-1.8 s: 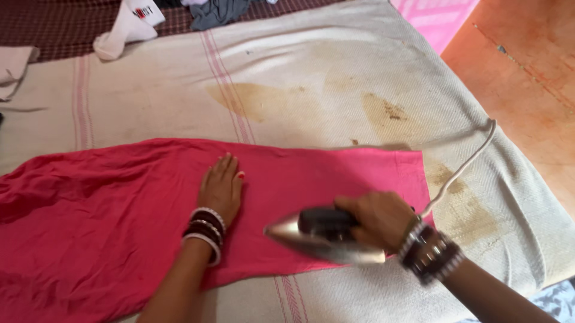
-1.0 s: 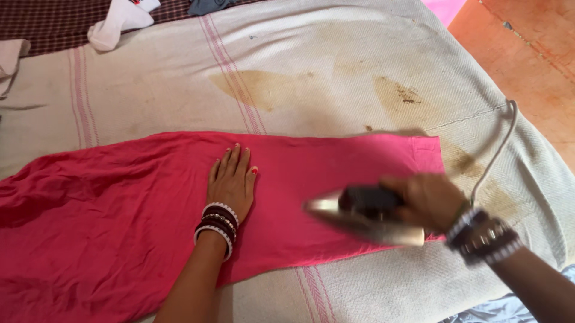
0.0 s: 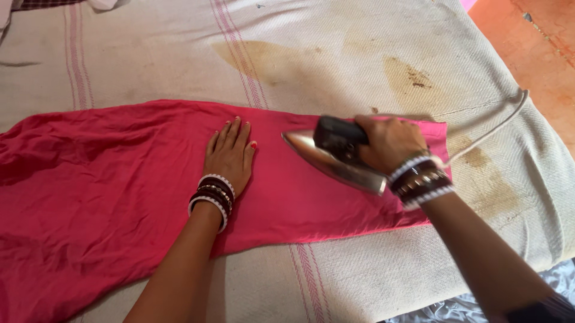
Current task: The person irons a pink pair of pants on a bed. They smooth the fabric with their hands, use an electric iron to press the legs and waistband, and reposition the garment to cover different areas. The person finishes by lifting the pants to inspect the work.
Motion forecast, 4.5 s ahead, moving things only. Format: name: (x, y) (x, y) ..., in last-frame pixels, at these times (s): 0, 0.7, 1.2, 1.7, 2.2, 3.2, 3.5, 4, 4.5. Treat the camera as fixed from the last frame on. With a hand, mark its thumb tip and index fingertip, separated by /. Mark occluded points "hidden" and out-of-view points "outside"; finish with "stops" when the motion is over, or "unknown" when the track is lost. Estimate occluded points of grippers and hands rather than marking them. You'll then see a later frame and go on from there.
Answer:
pink pants: (171, 188) (171, 188) (171, 188) (171, 188) outside outside outside outside (19, 229)
electric iron with black handle: (337, 154) (296, 151) (243, 152) (222, 176) (176, 183) (62, 230) (112, 243) (6, 229) (134, 172)
left hand: (252, 145)/(245, 124) (236, 147)/(220, 120) (145, 171)/(122, 149) (147, 164)/(123, 145) (53, 283)/(39, 274) outside outside/(6, 318) outside (28, 214)/outside
right hand: (365, 144)/(359, 131) (321, 137)/(315, 128) (260, 137)/(255, 123) (234, 154)/(223, 140) (190, 164)/(188, 152) (72, 207)/(67, 194) (121, 217)/(106, 198) (15, 202)/(5, 192) (138, 146)/(136, 134)

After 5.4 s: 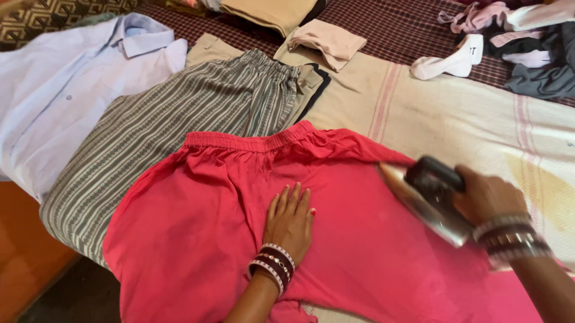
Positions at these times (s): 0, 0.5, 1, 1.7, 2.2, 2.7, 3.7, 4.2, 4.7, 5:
electric iron with black handle: (429, 197) (390, 316) (430, 194) (324, 263) (411, 311) outside outside outside outside outside
left hand: (312, 211)/(304, 190) (308, 214)/(302, 192) (307, 211)/(302, 190) (290, 172)/(294, 158) (381, 216)/(382, 201) (429, 269)/(429, 239) outside/(555, 296) (488, 235)/(488, 208) (482, 224)/(475, 195) (486, 223)/(480, 195)
right hand: (456, 195)/(456, 180) (433, 316)/(420, 278) (460, 192)/(457, 182) (346, 261)/(344, 243) (436, 320)/(435, 298) outside outside outside outside (501, 245)/(491, 222)

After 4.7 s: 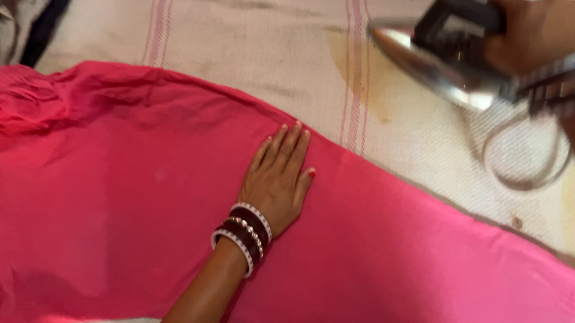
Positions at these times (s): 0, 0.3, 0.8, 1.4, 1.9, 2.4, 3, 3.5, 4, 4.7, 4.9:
pink pants: (162, 197) (162, 197) (162, 197) (174, 214) (272, 281) (268, 294) (281, 233) (281, 230) (270, 249) (303, 245) (298, 245)
electric iron with black handle: (445, 56) (487, 38) (487, 38) (487, 38) (487, 38) (487, 38) (487, 38) (487, 38) (458, 57) outside outside
left hand: (310, 170)/(303, 129) (309, 172)/(301, 130) (360, 289)/(356, 238) outside outside/(513, 314) outside (226, 200)/(200, 170) (243, 178)/(213, 156) (225, 191)/(192, 183) (241, 189)/(218, 173) (251, 194)/(224, 166)
right hand: (469, 62)/(476, 35) (332, 194)/(323, 164) outside outside outside outside (325, 314)/(315, 280) (429, 99)/(438, 65) (469, 26)/(470, 1) outside outside

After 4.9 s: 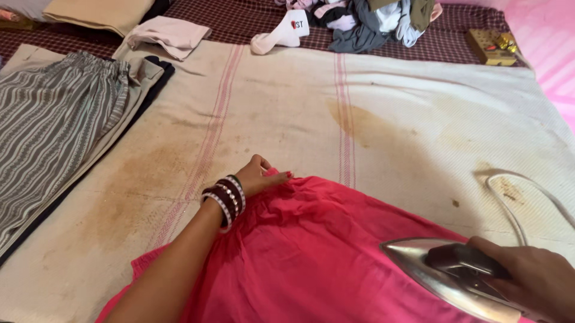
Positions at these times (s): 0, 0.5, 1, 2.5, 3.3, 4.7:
pink pants: (305, 260) (302, 249) (297, 254) (299, 256) (285, 242) (291, 278)
electric iron with black handle: (454, 274) (411, 248) (337, 214) (407, 295) (337, 284) (359, 274)
left hand: (287, 178)/(266, 170) (275, 163)/(270, 162) (272, 166)/(268, 167) (255, 183)/(244, 185) (218, 202)/(199, 215) (237, 185)/(218, 192)
right hand: (487, 278)/(473, 248) (425, 247)/(419, 216) (351, 204)/(350, 190) (434, 293)/(420, 262) (359, 293)/(354, 254) (382, 269)/(384, 249)

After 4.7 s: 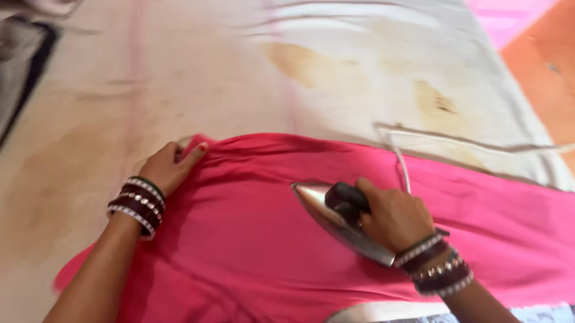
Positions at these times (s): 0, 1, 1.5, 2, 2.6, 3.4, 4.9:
pink pants: (274, 233) (280, 217) (247, 205) (256, 222) outside hidden hidden
electric iron with black handle: (343, 218) (370, 130) (301, 45) (341, 55) stops
left hand: (202, 147)/(182, 159) (214, 140)/(200, 154) (209, 140)/(188, 155) (232, 156)/(216, 163) (90, 300)/(95, 265) unknown
right hand: (363, 210)/(363, 191) (385, 117)/(385, 108) (314, 36)/(308, 19) (283, 187)/(272, 153) (308, 171)/(303, 115) unknown

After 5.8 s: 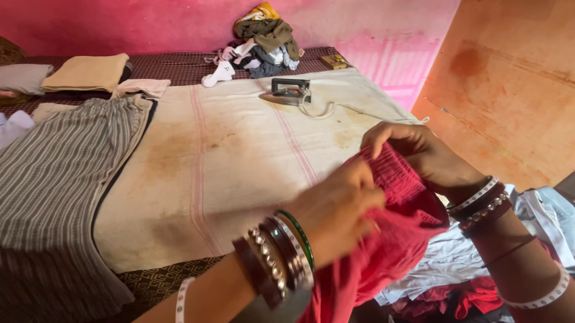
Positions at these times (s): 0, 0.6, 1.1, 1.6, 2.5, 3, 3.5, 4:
pink pants: (386, 238) (395, 234) (362, 207) (333, 222) (345, 260) (330, 266) (334, 231) (353, 206)
left hand: (373, 228)/(375, 213) (399, 173)/(387, 164) (347, 150)/(348, 128) (325, 156)/(321, 128) (312, 281)/(321, 218) (333, 222)/(291, 193) (323, 185)/(290, 151) (365, 127)/(340, 116)
right hand: (381, 171)/(375, 156) (410, 202)/(410, 180) (429, 152)/(421, 144) (371, 201)/(366, 193) (390, 195)/(385, 182) (352, 243)/(349, 222) (334, 238)/(338, 196) (373, 284)/(374, 273)

